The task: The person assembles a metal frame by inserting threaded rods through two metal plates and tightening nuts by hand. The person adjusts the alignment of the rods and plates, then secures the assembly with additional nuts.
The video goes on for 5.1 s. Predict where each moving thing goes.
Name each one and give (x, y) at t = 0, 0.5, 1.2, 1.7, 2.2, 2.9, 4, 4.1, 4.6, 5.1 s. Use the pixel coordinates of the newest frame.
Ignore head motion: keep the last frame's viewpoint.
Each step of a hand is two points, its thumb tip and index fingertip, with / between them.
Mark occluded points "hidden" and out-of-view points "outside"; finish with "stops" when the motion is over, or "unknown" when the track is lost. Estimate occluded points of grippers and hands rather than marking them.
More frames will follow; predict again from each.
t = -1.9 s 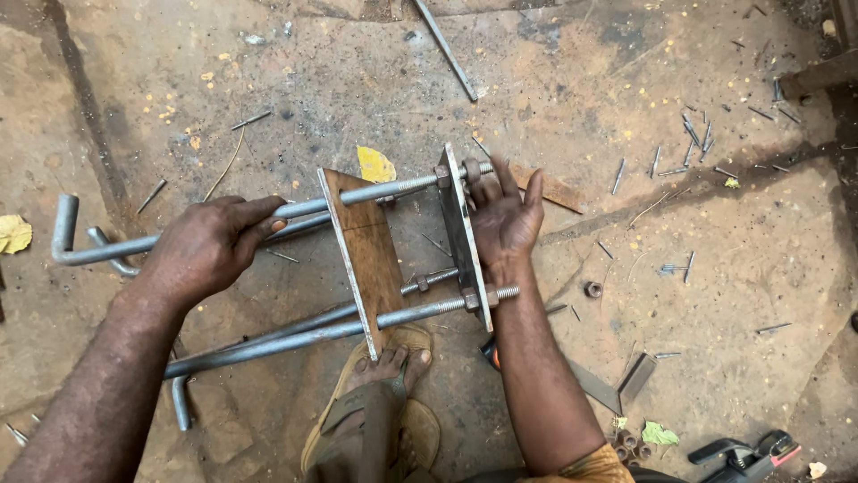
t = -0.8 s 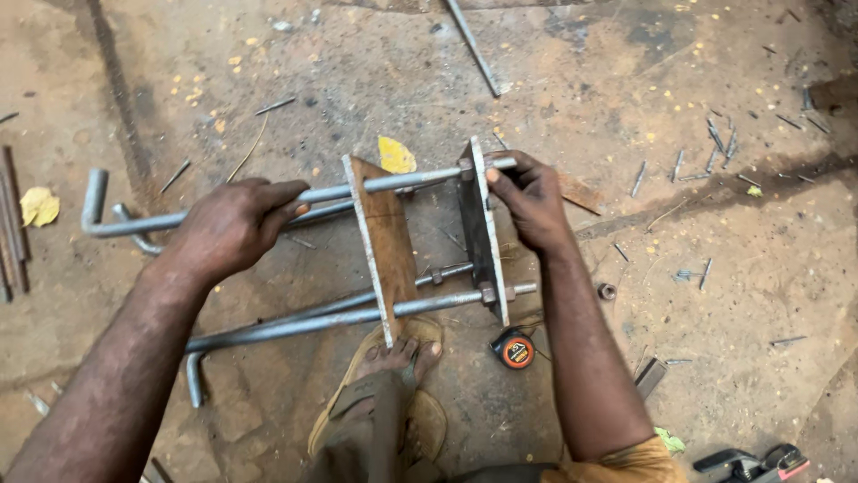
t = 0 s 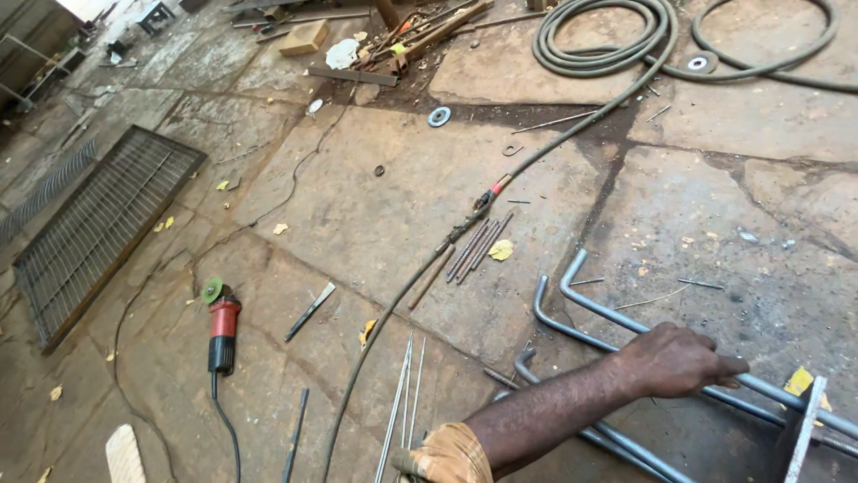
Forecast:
dark square steel plate: (752, 421) (771, 418) (771, 418) (750, 404) (752, 405) (762, 408) (775, 411) (775, 408) (788, 412) (786, 414)
rusty square steel plate: (802, 436) (802, 436) (802, 436) (802, 436) (631, 364) (526, 324) (552, 328) stops
L-shaped threaded rod: (711, 369) (617, 312) (620, 297) (636, 299) stops
L-shaped threaded rod: (589, 396) (589, 396) (589, 396) (589, 396) (589, 396) (570, 376) (533, 385) (532, 381) (567, 396) (563, 394)
L-shaped threaded rod: (594, 320) (594, 320) (594, 320) (594, 320) (594, 320) (506, 289) (482, 291) stops
rusty hex nut: (680, 435) (680, 435) (680, 435) (680, 435) (680, 435) (613, 386) (635, 429) (637, 424) (685, 444) (690, 443)
left hand: (718, 380)/(731, 366) (584, 333)/(593, 314) (593, 316)/(610, 307) (606, 364)/(601, 332) (594, 392)/(605, 394) (523, 360)/(520, 358) (482, 379)/(500, 371) (489, 378)/(504, 372) (532, 398)/(539, 383) (525, 392)/(529, 386)
right hand: (668, 275)/(660, 282) (853, 402)/(834, 395) (749, 423)/(806, 419) (745, 420)/(755, 433) (742, 420)/(757, 432) (763, 417)/(772, 425) (785, 440)/(791, 446) (787, 444)/(790, 450) (829, 457)/(835, 459) (674, 466)/(655, 458)

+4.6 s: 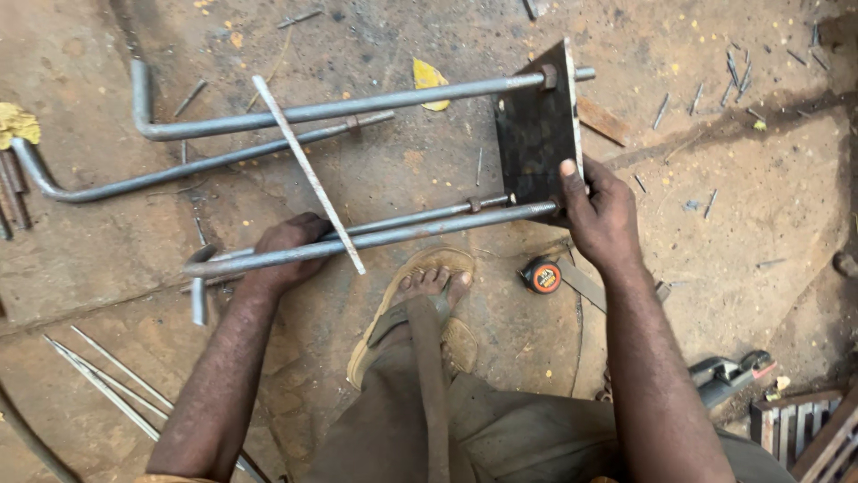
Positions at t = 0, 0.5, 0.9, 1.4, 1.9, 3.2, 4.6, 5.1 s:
L-shaped threaded rod: (362, 229) (357, 226) (360, 226) (362, 221) (365, 225) (394, 217) (378, 221) (372, 217)
rusty hex nut: (475, 204) (476, 197) (475, 205) (477, 201) (485, 203) (495, 197) stops
left hand: (335, 244)/(334, 224) (325, 242)/(327, 232) (328, 244)/(324, 230) (349, 260)/(309, 213) (334, 251)/(310, 218) (286, 236)/(274, 224) (219, 274)/(200, 248) (211, 263)/(182, 239)
right hand: (573, 161)/(575, 156) (473, 222)/(458, 222) (462, 201)/(453, 205) (479, 196)/(465, 201) (469, 202)/(458, 205) (610, 232)/(605, 234) (534, 198)/(530, 182) (532, 194)/(524, 177)

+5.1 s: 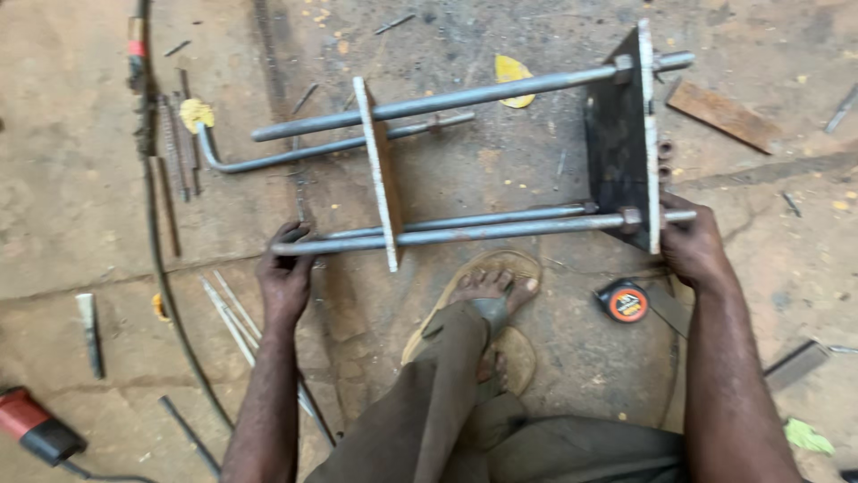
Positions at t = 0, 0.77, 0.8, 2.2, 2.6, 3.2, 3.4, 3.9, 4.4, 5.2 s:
L-shaped threaded rod: (483, 232) (483, 232) (483, 232) (483, 232) (483, 232) (487, 234) (486, 235) (427, 242) stops
L-shaped threaded rod: (456, 221) (471, 235) (471, 235) (460, 222) (461, 223) (457, 224) (449, 223) (464, 230) stops
left hand: (315, 246)/(298, 225) (316, 258)/(306, 242) (316, 259)/(306, 241) (277, 262)/(303, 259) (293, 268)/(301, 252) (257, 265)/(281, 255) (264, 251)/(295, 233) (263, 210)/(312, 193) (262, 220)/(322, 212) (429, 345)/(433, 329)
right hand: (638, 212)/(635, 191) (641, 203)/(636, 231) (642, 202)/(637, 237) (627, 207)/(638, 209) (632, 218)/(640, 199) (633, 223)/(639, 202) (634, 222)/(638, 197) (632, 228)/(635, 226) (651, 197)/(630, 238) (698, 226)/(654, 225)

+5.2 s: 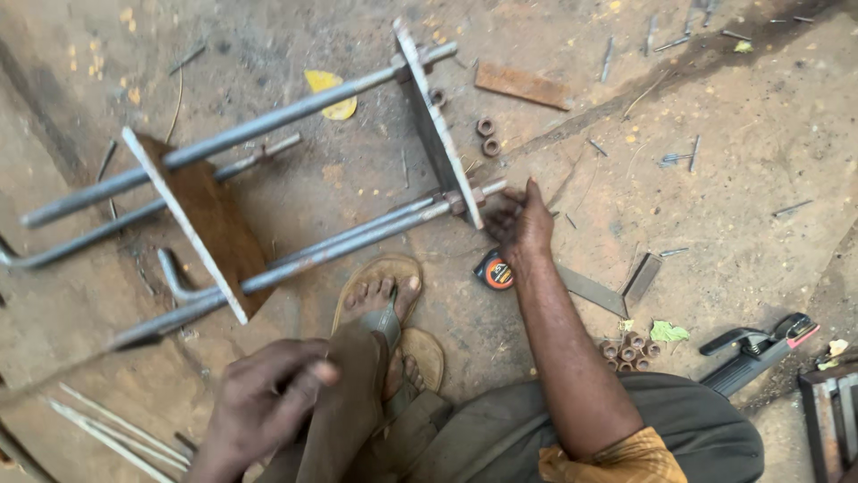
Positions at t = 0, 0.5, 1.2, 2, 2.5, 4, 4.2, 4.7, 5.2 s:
L-shaped threaded rod: (315, 248) (315, 248) (358, 243) (335, 252) stops
left hand: (315, 370)/(316, 353) (364, 325)/(369, 299) (361, 248)/(366, 232) stops
right hand: (531, 176)/(501, 184) (510, 171)/(476, 174) (530, 190)/(494, 198) (528, 191)/(499, 193) (520, 193)/(495, 195) (506, 202)/(484, 223) (510, 204)/(473, 216) (509, 204)/(476, 220) (508, 202)/(483, 222)

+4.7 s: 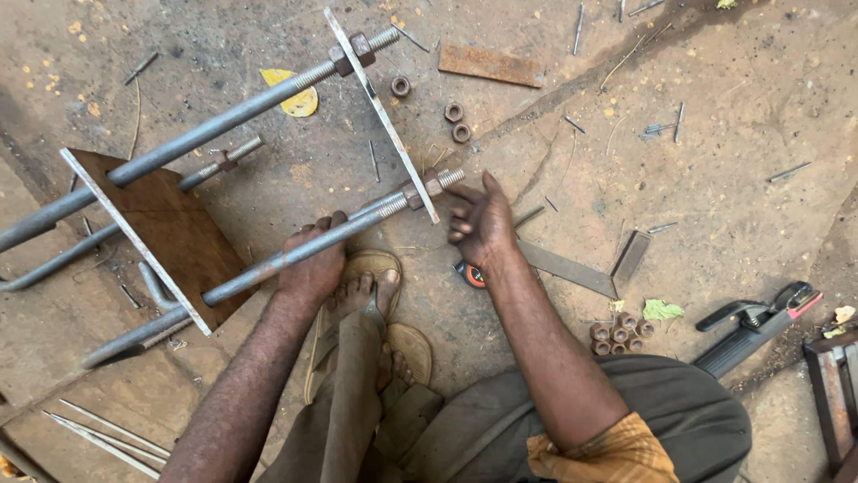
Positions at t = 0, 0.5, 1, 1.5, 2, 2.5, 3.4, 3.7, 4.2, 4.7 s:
left hand: (337, 234)/(338, 226) (337, 234)/(338, 226) (336, 238)/(340, 227) (334, 234)/(337, 227) (339, 234)/(343, 224) (338, 235)/(343, 222) (336, 234)/(341, 224) (340, 228)/(345, 220) (363, 227)/(358, 225) (157, 357)/(168, 328)
right hand: (486, 177)/(456, 196) (484, 174)/(463, 197) (479, 176)/(445, 191) (479, 176)/(447, 192) (480, 168)/(456, 199) (483, 172)/(440, 192) (464, 165)/(457, 182) (433, 179)/(435, 162) (457, 157)/(449, 153) (555, 192)/(541, 193)

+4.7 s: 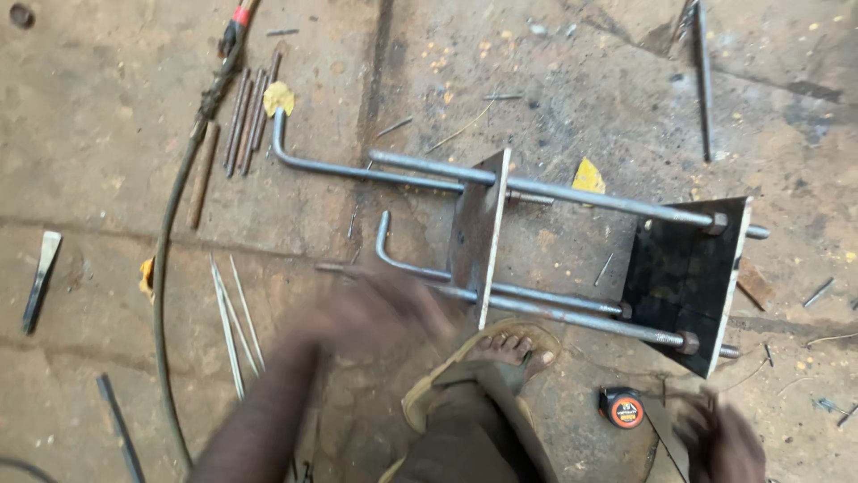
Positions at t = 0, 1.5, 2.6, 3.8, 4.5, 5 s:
dark square steel plate: (686, 282) (686, 282) (686, 282) (686, 282) (704, 276) (713, 271)
L-shaped threaded rod: (399, 180) (465, 187) (473, 194) (508, 202) (505, 199) (529, 191)
left hand: (424, 305)/(432, 286) (341, 192)/(345, 180) (364, 194)/(370, 183) (380, 207)/(385, 195) (383, 211)/(382, 212) (391, 196)/(390, 213)
right hand: (727, 404)/(703, 391) (554, 213)/(545, 214) (580, 214)/(573, 214) (587, 362)/(588, 370) (715, 255)/(722, 268) (722, 235)/(730, 270)

